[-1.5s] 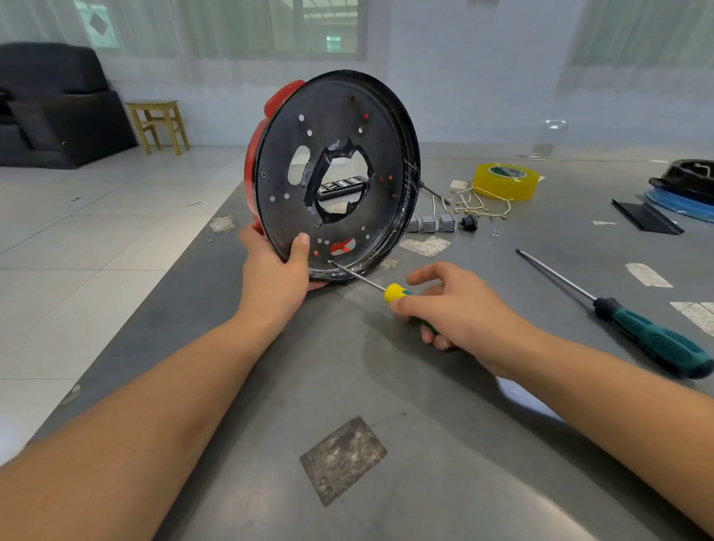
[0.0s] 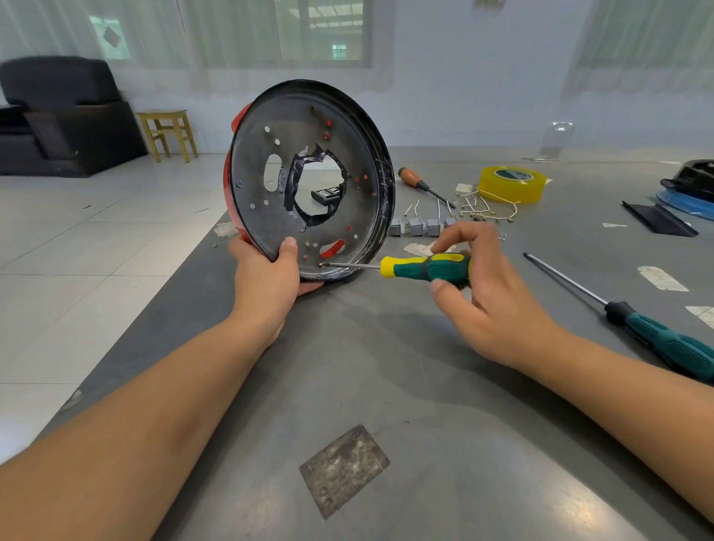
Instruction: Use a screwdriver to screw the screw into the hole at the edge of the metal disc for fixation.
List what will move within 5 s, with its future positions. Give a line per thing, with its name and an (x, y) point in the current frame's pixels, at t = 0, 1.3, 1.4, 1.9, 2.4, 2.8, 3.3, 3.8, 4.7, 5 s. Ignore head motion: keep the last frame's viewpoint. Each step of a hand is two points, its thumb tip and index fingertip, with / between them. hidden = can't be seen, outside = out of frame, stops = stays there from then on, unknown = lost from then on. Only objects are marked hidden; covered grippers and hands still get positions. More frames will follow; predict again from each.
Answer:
right hand: (434, 275)/(441, 250) (435, 265)/(433, 251) (432, 284)/(433, 249) (425, 278)/(438, 258) (427, 272)/(441, 271) (424, 273)/(445, 264) (437, 261)/(458, 266) (427, 269)/(448, 253) (424, 278)/(444, 255) (436, 260)/(448, 278)

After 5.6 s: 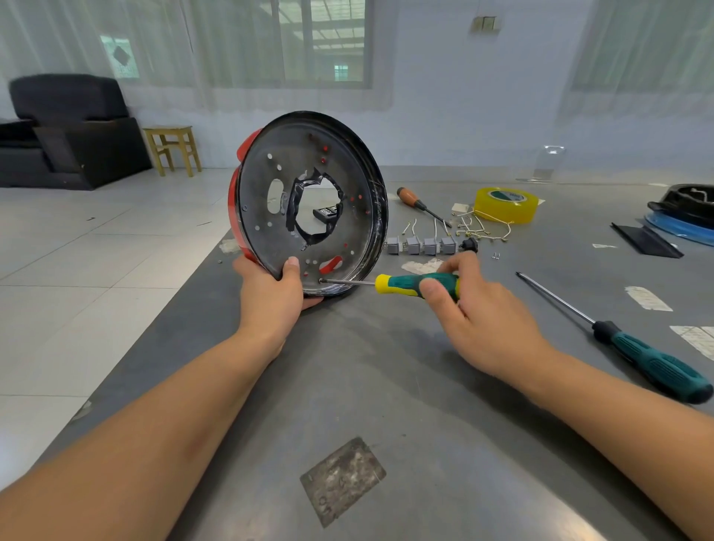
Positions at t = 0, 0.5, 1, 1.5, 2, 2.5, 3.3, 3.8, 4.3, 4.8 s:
black metal disc with red housing: (309, 204) (309, 205) (309, 203) (312, 203) (310, 204) (298, 199) (378, 231) (398, 197) (384, 198) (362, 199)
yellow and green screwdriver: (395, 284) (392, 284) (389, 278) (386, 278) (388, 280) (450, 269) hidden hidden hidden hidden
small silver screw: (321, 280) (322, 280) (322, 280) (325, 279) (325, 280) (318, 275) (330, 310) (312, 239) (299, 230) (282, 232)
left hand: (288, 257)/(268, 253) (289, 257)/(267, 254) (290, 260)/(268, 255) (294, 262)/(271, 254) (295, 264)/(269, 255) (292, 265)/(268, 251) (283, 222)/(327, 235) (363, 251)/(364, 259) (382, 276)/(394, 275) (361, 288)/(375, 287)
right hand: (427, 282)/(440, 273) (420, 272)/(442, 285) (409, 269)/(436, 273) (409, 283)/(427, 261) (407, 285)/(426, 268) (477, 268)/(486, 255) (464, 255)/(452, 275) (435, 288)/(437, 263) (420, 286)/(419, 270) (425, 268)/(410, 277)

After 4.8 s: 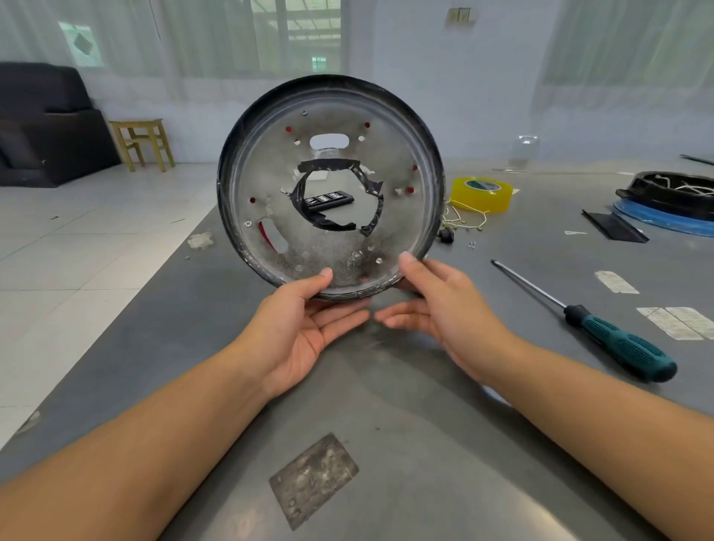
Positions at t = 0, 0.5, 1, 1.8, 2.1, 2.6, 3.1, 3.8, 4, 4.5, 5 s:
black metal disc with red housing: (331, 187) (311, 183) (309, 183) (333, 188) (335, 191) (354, 196) (358, 201) (363, 201) (365, 202) (368, 204) (374, 204)
small silver screw: (248, 223) (233, 211) (232, 211) (251, 204) (254, 202) (271, 196) (276, 195) (282, 193) (284, 192) (290, 192) (298, 191)
small silver screw: hidden hidden (472, 246) (428, 246) (381, 263) (361, 284) (360, 292) hidden hidden hidden hidden
left hand: (334, 279)/(349, 279) (316, 267)/(319, 263) (316, 267)/(324, 265) (320, 269)/(317, 260) (322, 269)/(317, 258) (323, 263)/(327, 258) (323, 259)/(324, 260) (325, 260)/(322, 259) (325, 259)/(320, 260) (326, 259)/(319, 259) (331, 259)/(326, 254)
right hand: (398, 257)/(383, 267) (478, 250)/(486, 239) (477, 243)/(477, 242) (435, 248)/(441, 252) (385, 263)/(389, 258) (369, 287)/(363, 275) (367, 293)/(363, 288) (355, 287)/(356, 289) (356, 289)/(359, 289) (355, 291)/(358, 293) (354, 292)/(366, 290)

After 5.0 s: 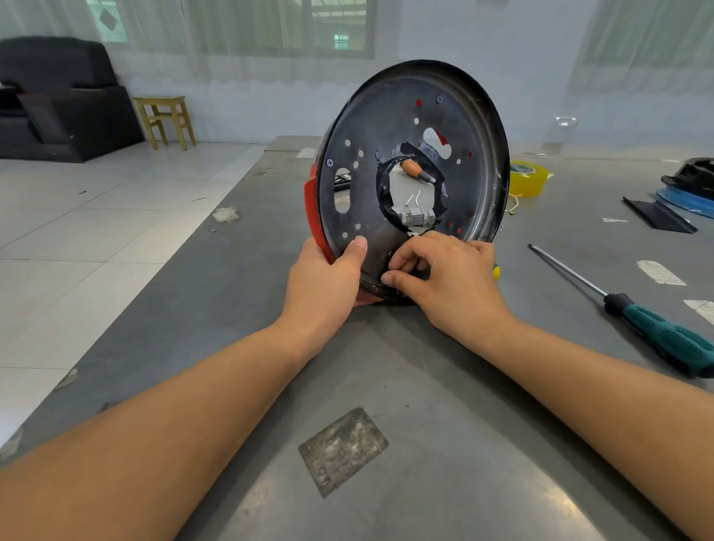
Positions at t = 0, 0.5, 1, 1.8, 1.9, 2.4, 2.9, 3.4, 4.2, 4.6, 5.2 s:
black metal disc with red housing: (409, 178) (404, 177) (385, 172) (315, 159) (307, 157) (291, 160) (293, 159) (293, 159) (304, 163) (320, 168) (316, 170)
yellow and green screwdriver: (496, 271) (496, 271) (475, 260) (450, 247) (461, 230) (414, 260) (414, 260) (413, 260) (403, 265) (407, 273) (409, 266)
small silver screw: (330, 162) (320, 164) (300, 163) (236, 171) (229, 173) (213, 179) (217, 178) (217, 178) hidden hidden hidden
small silver screw: hidden hidden (376, 268) (333, 247) (329, 245) (320, 245) (322, 245) (322, 245) (322, 249) (329, 255) (326, 256)
left hand: (363, 234)/(355, 230) (354, 239)/(352, 234) (342, 234)/(342, 230) (298, 225)/(296, 223) (294, 225)/(291, 222) (284, 229)/(285, 229) (286, 229)/(287, 230) (285, 229)/(284, 230) (303, 228)/(279, 230) (304, 242)/(282, 229) (301, 242)/(281, 232)
right hand: (383, 270)/(396, 268) (383, 271)/(391, 270) (414, 246)/(411, 234) (472, 251)/(470, 249) (484, 239)/(479, 239) (446, 267)/(428, 248) (444, 266)/(428, 248) (444, 267)/(429, 248) (433, 281)/(413, 251) (433, 273)/(429, 253) (441, 264)/(454, 251)

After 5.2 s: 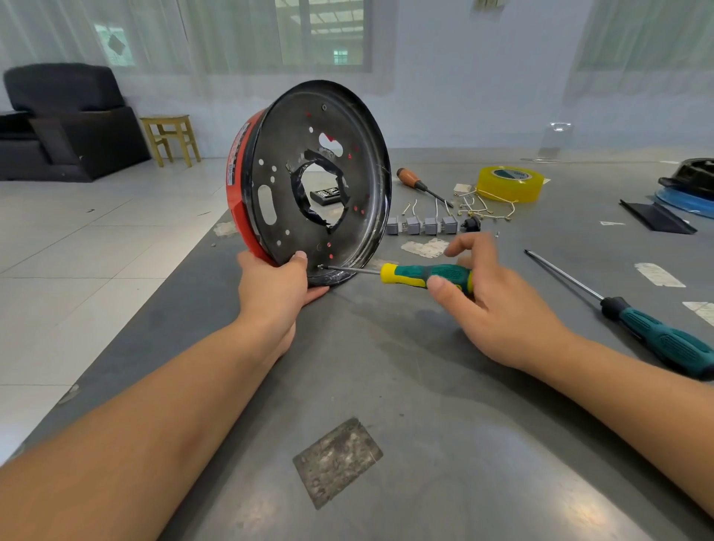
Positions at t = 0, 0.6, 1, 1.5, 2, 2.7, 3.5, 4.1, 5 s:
right hand: (433, 272)/(446, 259) (437, 270)/(445, 262) (438, 291)/(449, 262) (439, 284)/(452, 254) (432, 260)/(444, 277) (435, 274)/(455, 256) (432, 287)/(447, 264) (432, 296)/(442, 269) (430, 270)/(441, 275)

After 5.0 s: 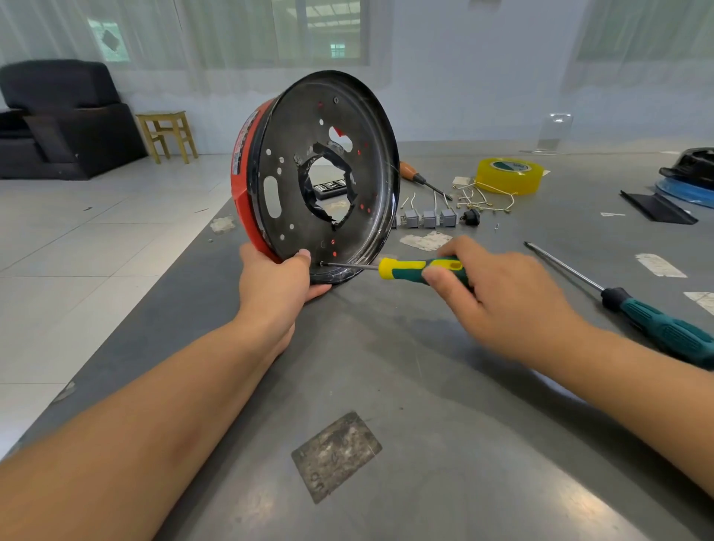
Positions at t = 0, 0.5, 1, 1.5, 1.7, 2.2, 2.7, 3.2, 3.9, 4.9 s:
black metal disc with red housing: (318, 177) (316, 176) (325, 177) (318, 169) (312, 164) (305, 168) (354, 171) (427, 156) (385, 168) (373, 174)
yellow and green screwdriver: (398, 270) (399, 274) (402, 279) (401, 284) (411, 270) (464, 258) (517, 284) stops
small silver screw: hidden hidden hidden hidden hidden (228, 170) (264, 155) (389, 93) (362, 80) (354, 78)
small silver screw: (322, 263) (323, 263) (326, 264) (324, 259) (322, 255) (322, 255) (342, 268) (346, 236) (291, 199) (279, 203)
left hand: (300, 251)/(278, 235) (299, 251)/(278, 238) (306, 251)/(282, 234) (307, 239)/(283, 235) (304, 237)/(278, 234) (289, 224)/(284, 231) (274, 197)/(323, 241) (292, 198)/(342, 223) (365, 255)/(359, 240) (369, 298)/(385, 251)
right hand: (428, 262)/(439, 267) (428, 296)/(436, 272) (442, 253)/(421, 299) (415, 293)/(426, 287) (429, 268)/(438, 269) (469, 263)/(481, 265) (489, 212)/(475, 217) (512, 204)/(490, 201) (426, 255)/(415, 262) (420, 276)/(409, 287)

